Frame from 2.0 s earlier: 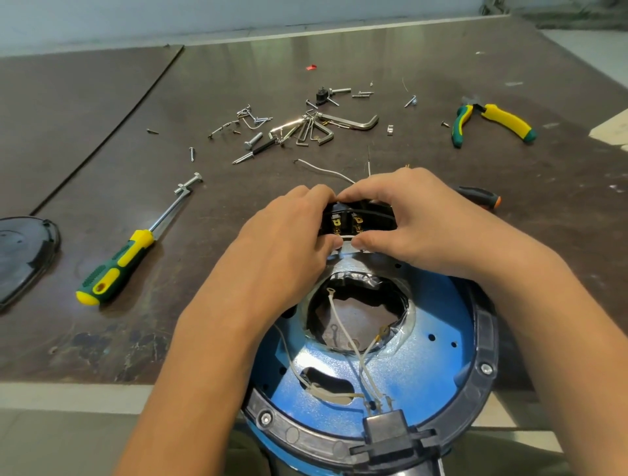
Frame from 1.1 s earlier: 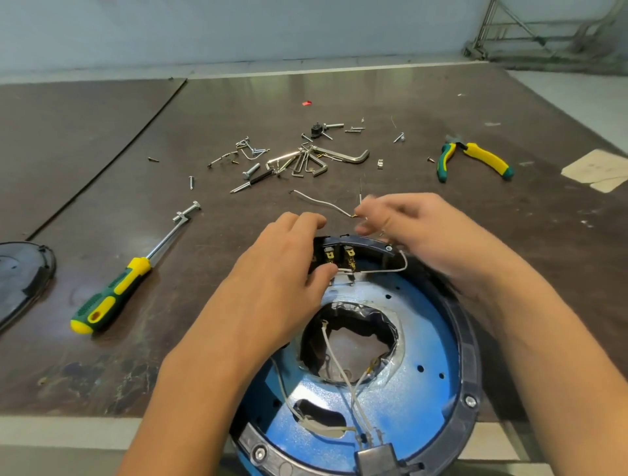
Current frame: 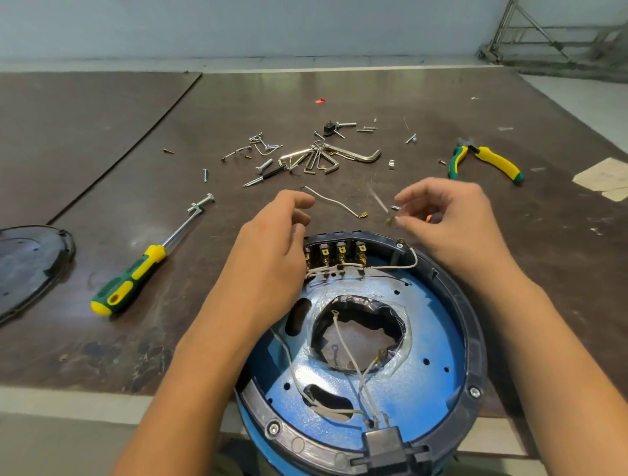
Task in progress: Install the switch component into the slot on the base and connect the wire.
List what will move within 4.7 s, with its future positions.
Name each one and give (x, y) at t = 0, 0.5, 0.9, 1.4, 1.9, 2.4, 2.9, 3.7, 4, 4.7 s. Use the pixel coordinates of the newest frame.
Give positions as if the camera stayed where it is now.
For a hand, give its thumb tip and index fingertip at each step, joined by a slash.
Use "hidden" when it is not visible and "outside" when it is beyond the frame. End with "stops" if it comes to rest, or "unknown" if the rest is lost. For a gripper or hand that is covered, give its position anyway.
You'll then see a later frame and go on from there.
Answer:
short white wire with brass terminals: (379, 201) (322, 209) (307, 202) (315, 256) (304, 245) (315, 261) (318, 269) stops
left hand: (298, 221)/(316, 196) (308, 189)/(318, 195) (308, 211)/(295, 171) (310, 245)/(320, 238) (286, 244)/(300, 235) (320, 258)/(302, 267) (323, 268)/(307, 276) (318, 269)/(311, 269) stops
right hand: (398, 222)/(395, 205) (339, 242)/(337, 209) (332, 247)/(328, 212) (328, 255)/(317, 234) (319, 259)/(318, 254) (333, 262)/(323, 257) (320, 266)/(318, 226) stops

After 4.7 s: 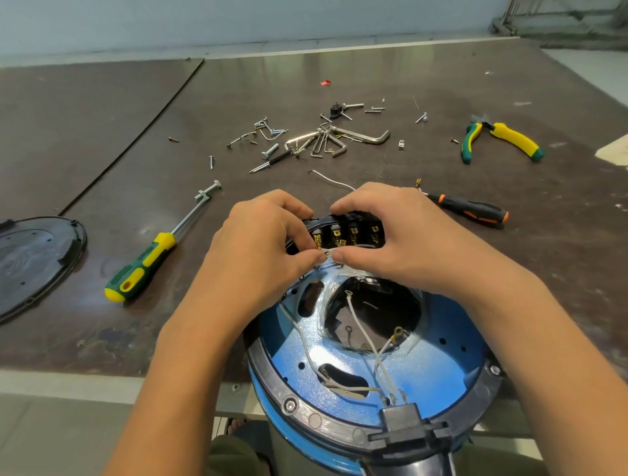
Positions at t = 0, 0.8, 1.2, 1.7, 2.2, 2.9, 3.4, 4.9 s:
left hand: (327, 251)/(322, 252) (334, 250)/(322, 258) (336, 253)/(320, 261) (334, 250)/(319, 261) (332, 245)/(321, 256) (332, 249)/(319, 195) (326, 247)/(310, 214) (344, 244)/(338, 247)
right hand: (329, 252)/(325, 205) (326, 255)/(326, 205) (325, 256)/(325, 203) (329, 258)/(326, 205) (330, 253)/(326, 205) (330, 250)/(326, 206) (342, 245)/(326, 206) (341, 241)/(332, 206)

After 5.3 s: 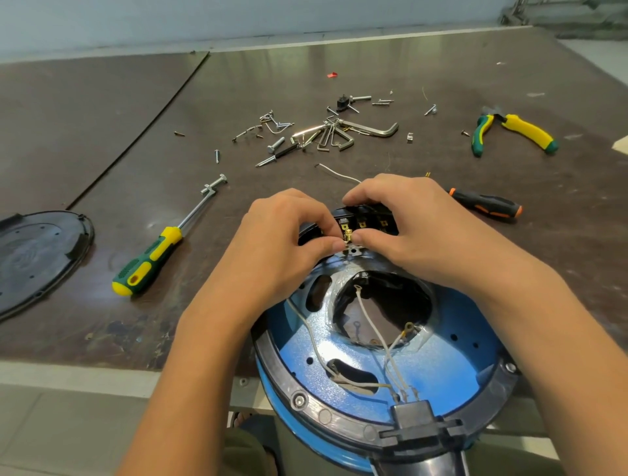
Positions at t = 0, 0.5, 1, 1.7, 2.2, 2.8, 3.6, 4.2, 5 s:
blue round appliance base with black rim: (384, 329) (382, 329) (383, 329) (388, 339) (392, 352) stops
short white wire with brass terminals: (347, 241) (347, 241) (348, 242) (348, 249) (354, 258) stops
left hand: (351, 237)/(348, 240) (350, 237)/(345, 239) (350, 241)/(346, 243) (347, 251)/(329, 202) (355, 260)/(336, 220) (356, 261)/(337, 222) (356, 259)/(353, 250) (353, 253)/(354, 253) (354, 254)/(354, 253)
right hand: (349, 233)/(341, 198) (349, 233)/(341, 200) (347, 237)/(341, 201) (351, 244)/(344, 208) (357, 252)/(358, 245) (365, 249)/(354, 250) (358, 252)/(357, 251) (356, 255)/(358, 254) (363, 252)/(355, 256)

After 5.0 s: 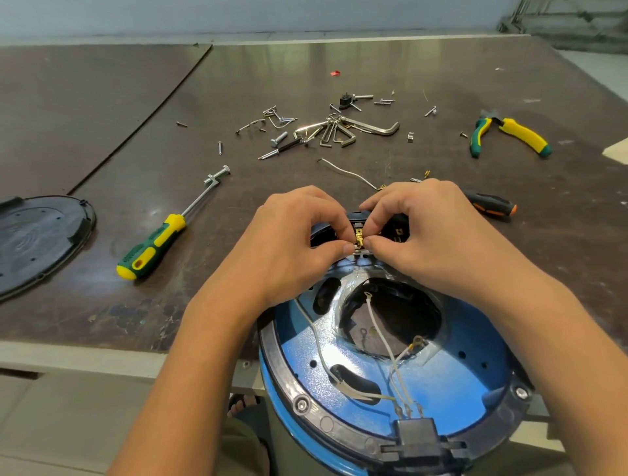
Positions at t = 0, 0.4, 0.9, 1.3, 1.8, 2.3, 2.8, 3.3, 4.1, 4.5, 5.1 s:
left hand: (357, 243)/(357, 242) (358, 244)/(361, 240) (358, 245)/(350, 201) (358, 243)/(360, 236) (359, 241)/(362, 237) (359, 243)/(348, 200) (359, 246)/(348, 204) (358, 246)/(350, 203) (358, 245)/(350, 203) (362, 245)/(353, 202) (336, 229)/(351, 194)
right hand: (366, 242)/(359, 245) (365, 242)/(361, 239) (362, 237)/(344, 204) (362, 235)/(343, 204) (363, 232)/(345, 202) (363, 232)/(344, 204) (362, 231)/(344, 206) (362, 235)/(342, 204) (362, 233)/(344, 203) stops

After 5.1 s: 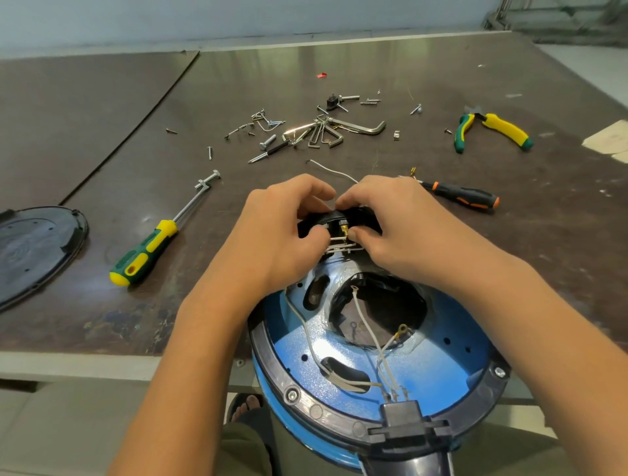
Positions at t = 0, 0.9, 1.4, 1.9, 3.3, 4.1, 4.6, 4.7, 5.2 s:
blue round appliance base with black rim: (377, 329) (377, 329) (377, 329) (378, 330) (348, 310) (351, 307) (350, 306) (350, 305) (355, 301)
short white wire with brass terminals: (336, 238) (343, 238) (321, 242) (321, 250) hidden hidden hidden hidden hidden
long bent white wire with brass terminals: (337, 172) (337, 172) (337, 172) (337, 172) (337, 172) (337, 172) (357, 167) (372, 128) (349, 194)
left hand: (322, 227)/(336, 193) (348, 228)/(348, 179) (312, 218)/(325, 186) (320, 229)/(333, 188) (325, 217)/(335, 177) (318, 226)/(350, 186) (317, 214)/(314, 152) (315, 211)/(311, 145) (325, 220)/(339, 197)
right hand: (347, 227)/(330, 198) (347, 226)/(329, 199) (349, 226)/(329, 201) (327, 238)/(326, 201) (322, 203)/(321, 157) (401, 186)/(382, 171) (379, 189)/(376, 191) (394, 173)/(392, 172) (373, 195)/(359, 200)

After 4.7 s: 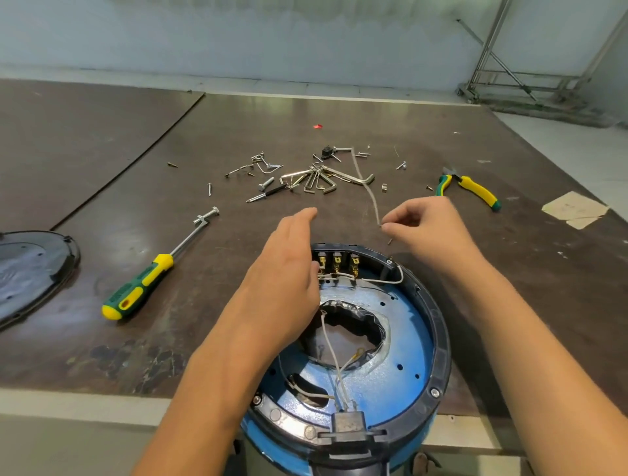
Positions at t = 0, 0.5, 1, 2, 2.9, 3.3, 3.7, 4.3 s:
long bent white wire with brass terminals: (368, 189) (357, 245) (353, 260) (353, 247) (330, 270) (335, 272) (331, 266) (328, 265)
left hand: (314, 258)/(314, 200) (323, 268)/(337, 248) (348, 263)/(340, 264) (322, 255)/(346, 260) (296, 292)/(325, 267) (323, 290)/(336, 261) (343, 272)/(337, 273) (334, 272)/(332, 273)
right hand: (384, 226)/(383, 226) (368, 248)/(356, 253) (353, 255)/(346, 238) (338, 264)/(330, 244) (346, 270)/(343, 262) (346, 277)/(340, 269) (344, 282)/(340, 274) (350, 270)/(336, 240)

